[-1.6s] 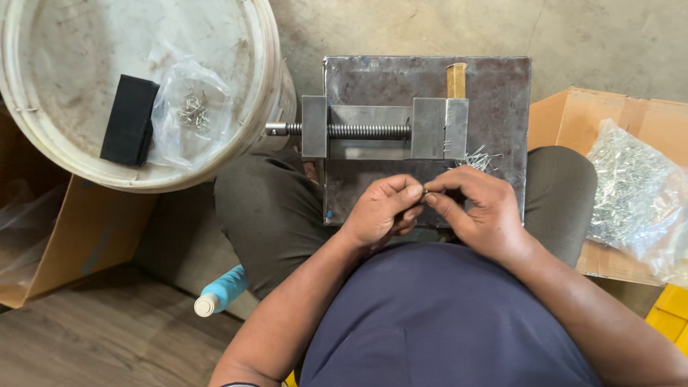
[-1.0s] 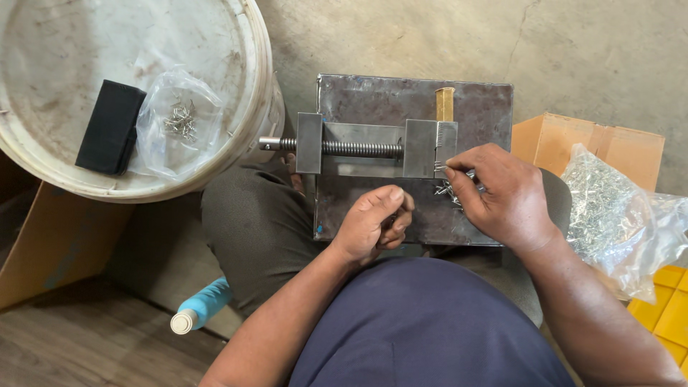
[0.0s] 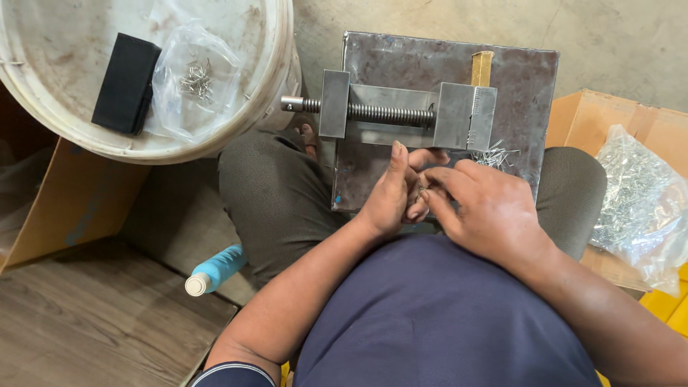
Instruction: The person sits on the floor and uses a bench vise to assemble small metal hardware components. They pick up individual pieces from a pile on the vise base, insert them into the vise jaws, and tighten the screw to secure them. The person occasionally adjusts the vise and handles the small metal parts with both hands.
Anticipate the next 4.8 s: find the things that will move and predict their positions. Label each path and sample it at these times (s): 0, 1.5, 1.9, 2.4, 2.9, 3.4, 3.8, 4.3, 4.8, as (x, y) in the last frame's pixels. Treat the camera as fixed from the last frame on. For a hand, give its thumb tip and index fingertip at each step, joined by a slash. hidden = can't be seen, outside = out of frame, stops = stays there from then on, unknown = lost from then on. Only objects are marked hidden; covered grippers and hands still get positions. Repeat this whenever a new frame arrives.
bunch of small metal pins: (416, 193) hidden (394, 185) (404, 188) (413, 191) stops
small metal pin: hidden hidden hidden hidden (430, 187) (442, 185) (445, 192) (484, 144) (479, 145)
left hand: (392, 142)/(448, 160) (284, 145)/(330, 146) (341, 148)/(402, 156) (373, 143)/(446, 154) (395, 148)/(437, 163) (418, 164)/(433, 181) (437, 184)/(436, 199) (397, 155)/(430, 175) (383, 150)/(431, 171)
right hand: (428, 194)/(430, 176) (451, 186)/(451, 177) (434, 213)/(436, 198) (424, 198)/(421, 181) (443, 193)/(441, 181) (454, 194)/(457, 184) (450, 200)/(455, 188) (496, 149)/(501, 143) (489, 151)/(490, 143)

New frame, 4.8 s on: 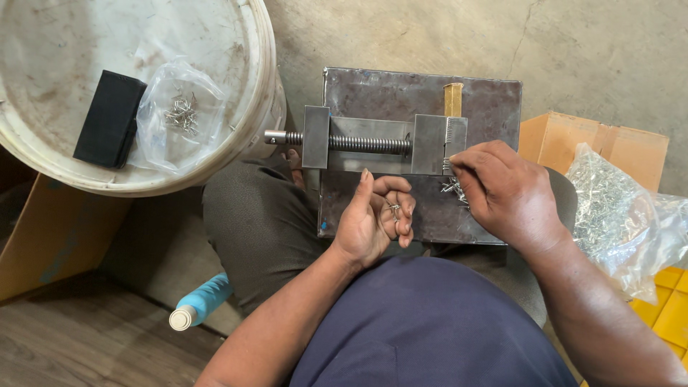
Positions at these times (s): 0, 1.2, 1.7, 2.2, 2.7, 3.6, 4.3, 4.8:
small metal pin: hidden hidden (409, 203) (418, 201) (460, 163) (455, 162) hidden hidden
left hand: (360, 170)/(406, 188) (357, 166)/(414, 174) (399, 184)/(418, 190) (410, 190)/(413, 205) (394, 180)/(412, 198) (395, 181)/(416, 199) (358, 163)/(416, 173) (358, 165)/(415, 174)
right hand: (457, 168)/(457, 161) (404, 213)/(402, 199) (418, 208)/(420, 199) (424, 206)/(427, 197) (469, 165)/(474, 159) (461, 166)/(463, 160) (406, 213)/(403, 195) (407, 214)/(405, 200)

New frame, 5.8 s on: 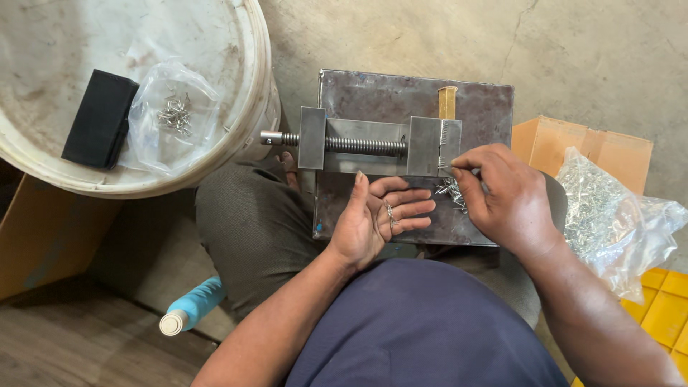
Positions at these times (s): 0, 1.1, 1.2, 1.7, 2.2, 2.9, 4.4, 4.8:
small metal pin: hidden hidden hidden hidden (413, 212) (422, 212) (455, 171) hidden
left hand: (354, 172)/(408, 182) (352, 170)/(409, 180) (352, 171)/(410, 181) (357, 173)/(414, 182) (401, 195)/(414, 203) (413, 202)/(418, 220) (409, 194)/(410, 212) (403, 196)/(407, 213)
right hand: (457, 170)/(461, 165) (398, 219)/(395, 199) (397, 219)/(392, 198) (397, 220)/(393, 209) (418, 218)/(421, 207) (424, 222)/(430, 207) (463, 177)/(467, 163) (420, 218)/(422, 204)

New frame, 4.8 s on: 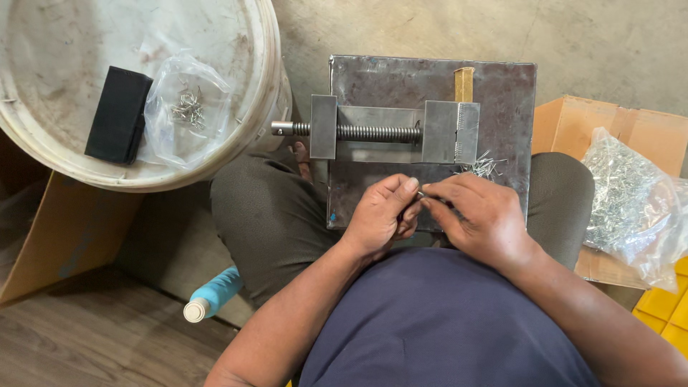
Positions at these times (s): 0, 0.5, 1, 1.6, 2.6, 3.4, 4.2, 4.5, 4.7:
small metal pin: (420, 193) (459, 154) (454, 156) hidden hidden hidden hidden hidden hidden
small metal pin: hidden hidden hidden hidden (429, 199) (467, 172) (458, 163) hidden hidden
left hand: (410, 180)/(415, 198) (406, 176)/(410, 196) (391, 168)/(413, 190) (354, 167)/(408, 179) (424, 200)/(433, 216) (413, 195)/(421, 204) (392, 177)/(421, 195) (364, 168)/(416, 183) (362, 166)/(420, 174)
right hand: (428, 203)/(430, 188) (471, 158)/(475, 154) (461, 163)/(465, 153) (409, 220)/(404, 201) (433, 202)/(435, 193) (476, 175)/(483, 172) (470, 163)/(474, 151) (434, 209)/(435, 196) (411, 223)/(409, 202)

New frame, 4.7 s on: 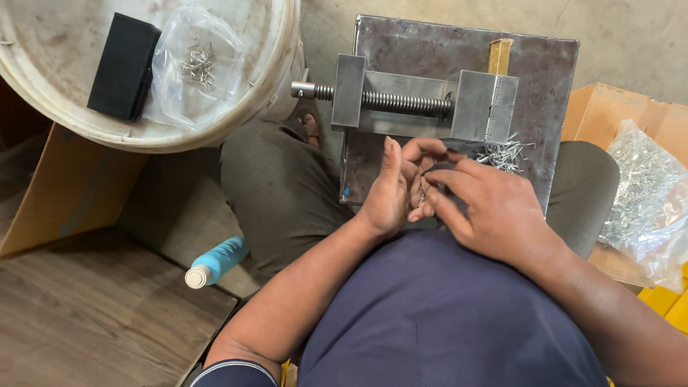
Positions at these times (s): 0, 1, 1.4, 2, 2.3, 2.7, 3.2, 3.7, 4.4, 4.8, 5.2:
small metal pin: hidden (461, 182) (458, 181) (453, 180) (451, 179) (488, 144) (491, 142) stops
left hand: (385, 139)/(443, 150) (452, 177)/(452, 182) (454, 182)/(447, 195) (442, 165)/(449, 184) (442, 168)/(446, 186) (438, 168)/(443, 180) (442, 171)/(446, 182) (443, 173)/(448, 184) stops
right hand: (434, 200)/(432, 179) (470, 190)/(472, 180) (458, 200)/(466, 163) (462, 188)/(467, 175) (461, 184)/(467, 176) (497, 147)/(505, 144) stops

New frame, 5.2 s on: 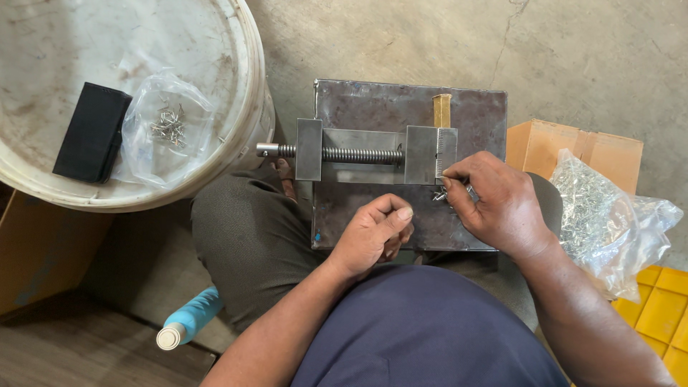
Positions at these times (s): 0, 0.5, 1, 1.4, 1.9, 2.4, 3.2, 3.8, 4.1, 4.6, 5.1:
bunch of small metal pins: hidden hidden hidden (381, 232) (373, 217) (383, 218) hidden hidden hidden hidden hidden
small metal pin: hidden hidden hidden hidden hidden hidden (415, 211) (440, 174) (437, 173) hidden hidden
left hand: (404, 209)/(409, 217) (403, 209)/(410, 218) (386, 193)/(407, 211) (348, 180)/(400, 190) (318, 176)/(372, 180) (319, 175)/(376, 177) (396, 207)/(401, 200) (371, 191)/(398, 197) (353, 185)/(395, 191) (342, 177)/(392, 180) (369, 188)/(405, 192)
right hand: (446, 182)/(450, 176) (446, 182)/(451, 176) (448, 176)/(449, 163) (396, 234)/(396, 217) (401, 231)/(400, 216) (393, 231)/(394, 218) (423, 214)/(427, 206) (446, 175)/(452, 170) (447, 178)/(448, 167) (392, 229)/(392, 213) (404, 228)/(406, 217)

